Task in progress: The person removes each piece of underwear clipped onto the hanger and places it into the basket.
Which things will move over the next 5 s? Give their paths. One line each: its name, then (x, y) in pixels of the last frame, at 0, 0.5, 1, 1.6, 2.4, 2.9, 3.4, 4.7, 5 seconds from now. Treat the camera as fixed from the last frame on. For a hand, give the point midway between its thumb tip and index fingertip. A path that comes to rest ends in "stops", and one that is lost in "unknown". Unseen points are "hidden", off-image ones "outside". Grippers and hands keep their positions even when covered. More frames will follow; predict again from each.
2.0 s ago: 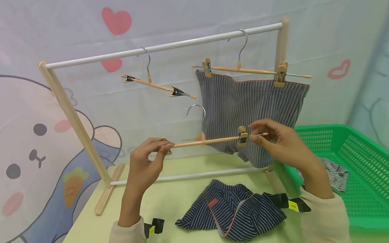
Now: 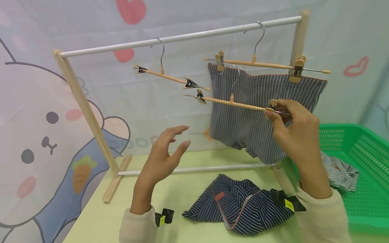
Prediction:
wooden clip hanger: (232, 103) (232, 89) (226, 76) (218, 63) (208, 69) (205, 70) stops
left hand: (195, 135) (194, 133) (194, 133) (196, 133) (197, 134) (196, 135) (198, 135) (201, 138) (204, 139)
right hand: (269, 108) (270, 94) (263, 78) (254, 63) (242, 66) (237, 76) (244, 97) (244, 148) (241, 160)

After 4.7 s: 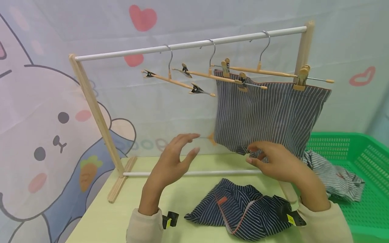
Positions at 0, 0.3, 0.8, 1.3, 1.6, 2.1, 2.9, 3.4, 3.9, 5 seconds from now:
navy striped underwear: (241, 209) (241, 209) (241, 209) (241, 209) (250, 212) (252, 211) (251, 203) (251, 197) (257, 186) (339, 164)
left hand: (205, 142) (208, 143) (218, 150) (247, 189) (251, 204) (248, 210) (245, 193) (244, 182) (250, 174) (240, 178)
right hand: (247, 153) (244, 165) (246, 180) (249, 178) (250, 178) (252, 181) (248, 184) (245, 184) (251, 179) (348, 158)

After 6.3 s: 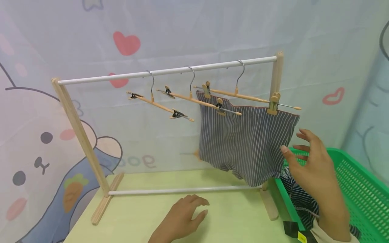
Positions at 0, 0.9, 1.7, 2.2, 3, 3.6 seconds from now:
left hand: (212, 201) (212, 193) (197, 190) (201, 192) (206, 198) (207, 200)
right hand: (290, 136) (290, 134) (286, 135) (289, 130) (271, 99) (267, 106)

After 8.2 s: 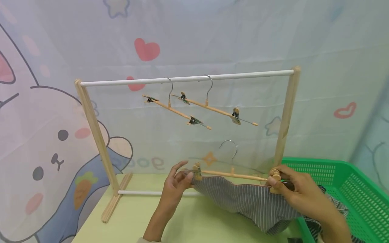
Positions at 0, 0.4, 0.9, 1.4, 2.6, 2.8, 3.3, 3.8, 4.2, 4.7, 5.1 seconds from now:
wooden clip hanger: (232, 175) (226, 181) (221, 180) stops
gray striped underwear: (249, 202) (241, 207) (238, 209) (233, 208) (232, 208) stops
left hand: (195, 165) (201, 172) (196, 172) (194, 171) (195, 169) (195, 167) (194, 168) (194, 168) (191, 166) (189, 167) (190, 170)
right hand: (267, 176) (260, 176) (257, 177) (257, 174) (258, 170) (258, 169) (258, 171) (261, 169) (258, 168) (261, 168) (262, 169)

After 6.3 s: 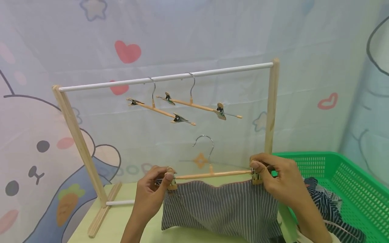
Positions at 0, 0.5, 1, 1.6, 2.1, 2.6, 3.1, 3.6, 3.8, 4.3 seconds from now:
gray striped underwear: (221, 208) (196, 217) (196, 218) (195, 219) stops

